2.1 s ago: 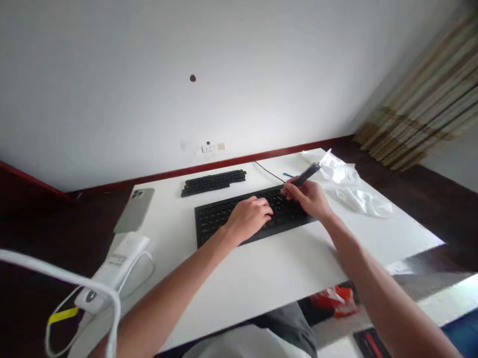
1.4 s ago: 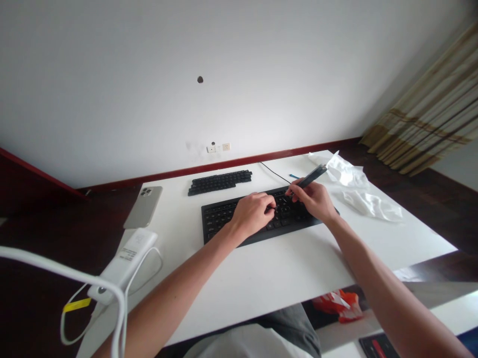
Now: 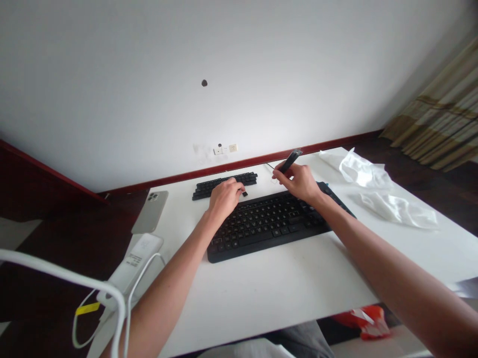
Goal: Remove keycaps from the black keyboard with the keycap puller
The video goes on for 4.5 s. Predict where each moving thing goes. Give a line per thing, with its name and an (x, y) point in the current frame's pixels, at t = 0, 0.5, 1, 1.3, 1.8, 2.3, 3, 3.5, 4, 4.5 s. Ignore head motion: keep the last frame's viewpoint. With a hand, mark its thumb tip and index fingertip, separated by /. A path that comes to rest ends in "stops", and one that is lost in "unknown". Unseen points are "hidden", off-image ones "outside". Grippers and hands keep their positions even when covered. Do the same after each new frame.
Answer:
black keycap puller: (289, 161) (287, 163) (286, 163) (284, 163) (284, 163) (283, 164) (284, 164) (284, 164) (288, 161) (281, 172)
left hand: (241, 191)/(244, 192) (241, 192)/(246, 194) (246, 195)/(245, 195) (244, 193)/(246, 194) (246, 193)/(247, 193) (243, 190)/(244, 190) (241, 189)/(243, 186) (242, 188)/(244, 183) (310, 233)/(298, 215) (315, 239)/(303, 219)

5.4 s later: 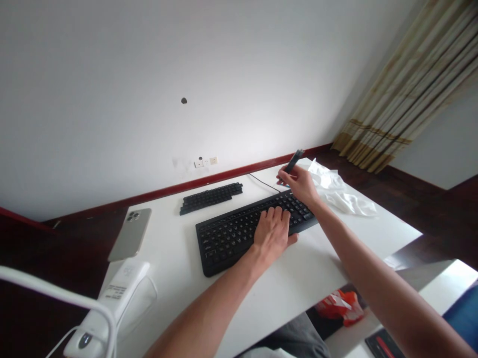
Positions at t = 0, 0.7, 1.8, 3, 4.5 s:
black keycap puller: (293, 162) (313, 181) stops
left hand: (297, 234)/(287, 218) (288, 217)/(287, 216) stops
right hand: (279, 171)/(280, 173) (297, 186)/(297, 189) stops

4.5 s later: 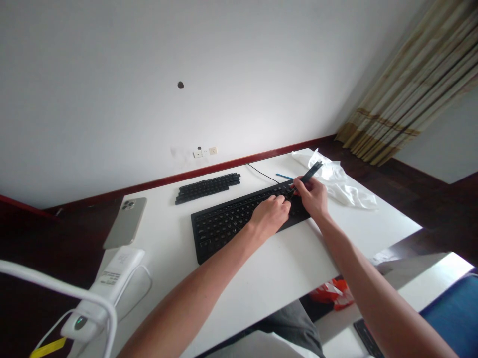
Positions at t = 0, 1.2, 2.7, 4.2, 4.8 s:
black keycap puller: (310, 173) (309, 174) (309, 173) (301, 176) (294, 180)
left hand: (286, 210)/(284, 211) (289, 208)/(286, 207) (289, 212)/(296, 214) (271, 210)/(276, 213) (271, 211)/(277, 216)
right hand: (294, 178)/(295, 181) (294, 180)/(294, 182) (294, 179)/(294, 181) (289, 182)/(286, 188) (285, 188)/(281, 193)

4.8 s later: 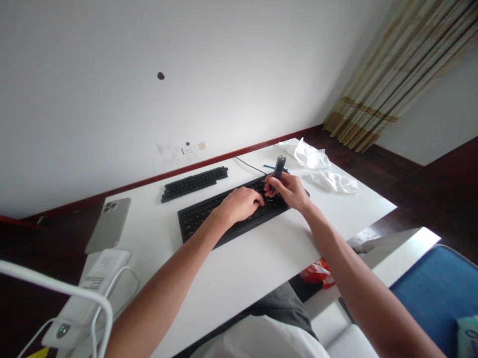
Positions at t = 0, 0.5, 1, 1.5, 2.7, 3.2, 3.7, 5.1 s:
black keycap puller: (278, 170) (291, 179) (285, 187) (275, 190) (289, 190) (285, 188) (278, 182) (225, 145)
left hand: (257, 202)/(264, 207) (255, 201)/(260, 202) (253, 203)/(263, 207) (255, 203)/(264, 207) (253, 204)/(264, 208) (253, 205)/(264, 208) (254, 204)/(264, 207) (225, 167)/(217, 128)
right hand: (269, 178)/(267, 183) (277, 183)/(273, 186) (273, 195)/(270, 199) (266, 198)/(268, 206) (273, 196)/(269, 193) (272, 199)/(270, 195) (271, 196)/(270, 191) (215, 165)/(223, 170)

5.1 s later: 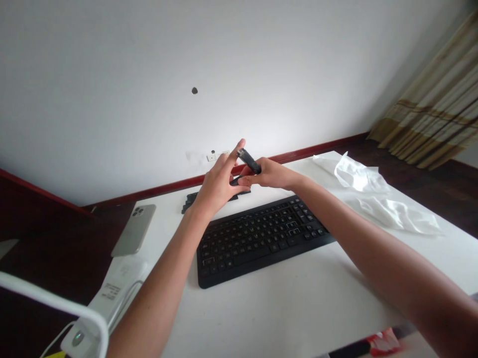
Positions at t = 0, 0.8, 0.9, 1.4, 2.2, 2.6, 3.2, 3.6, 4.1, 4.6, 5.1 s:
black keycap puller: (250, 161) (253, 183) (251, 184) (248, 186) (244, 190) (244, 192) (242, 192) (241, 192) (257, 150) (238, 196) (219, 214)
long black keycap: (235, 182) (249, 199) (246, 197) (243, 198) (243, 201) (241, 199) (239, 198) (237, 198) hidden hidden hidden
left hand: (248, 185)/(243, 143) (198, 208)/(200, 202) (197, 206)/(200, 201) (198, 206)/(201, 203) (198, 209)/(203, 204) (198, 209)/(203, 205) (198, 209)/(203, 205) (196, 209)/(201, 205) (184, 207)/(187, 201) (185, 215)/(188, 207) (193, 266)/(193, 256)
right hand: (238, 183)/(246, 188) (258, 197)/(256, 198) (256, 197)/(256, 198) (250, 200)/(258, 193) (246, 197)/(248, 197) (245, 199)/(246, 198) (246, 196)/(247, 195) (245, 196)/(246, 195) (242, 160)/(242, 171) (222, 220)/(222, 218) (200, 240)/(206, 243)

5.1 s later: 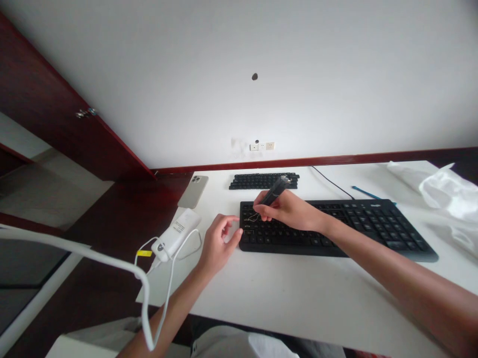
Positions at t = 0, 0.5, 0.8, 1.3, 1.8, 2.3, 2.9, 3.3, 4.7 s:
black keycap puller: (274, 193) (266, 206) (265, 207) (263, 207) (261, 208) (264, 218) (260, 226) (258, 221) (259, 209)
left hand: (240, 229)/(240, 222) (247, 245)/(247, 239) (244, 242)/(245, 238) (244, 240)/(245, 238) (243, 240)/(246, 238) (244, 240)/(244, 236) (245, 242)/(248, 237) stops
right hand: (255, 208)/(257, 214) (250, 213)/(252, 221) (249, 216)/(252, 224) (248, 219)/(251, 228) (253, 233)/(249, 229) (251, 239)/(251, 235) (253, 242)/(249, 243) (246, 240)/(246, 238) (251, 227)/(253, 235)

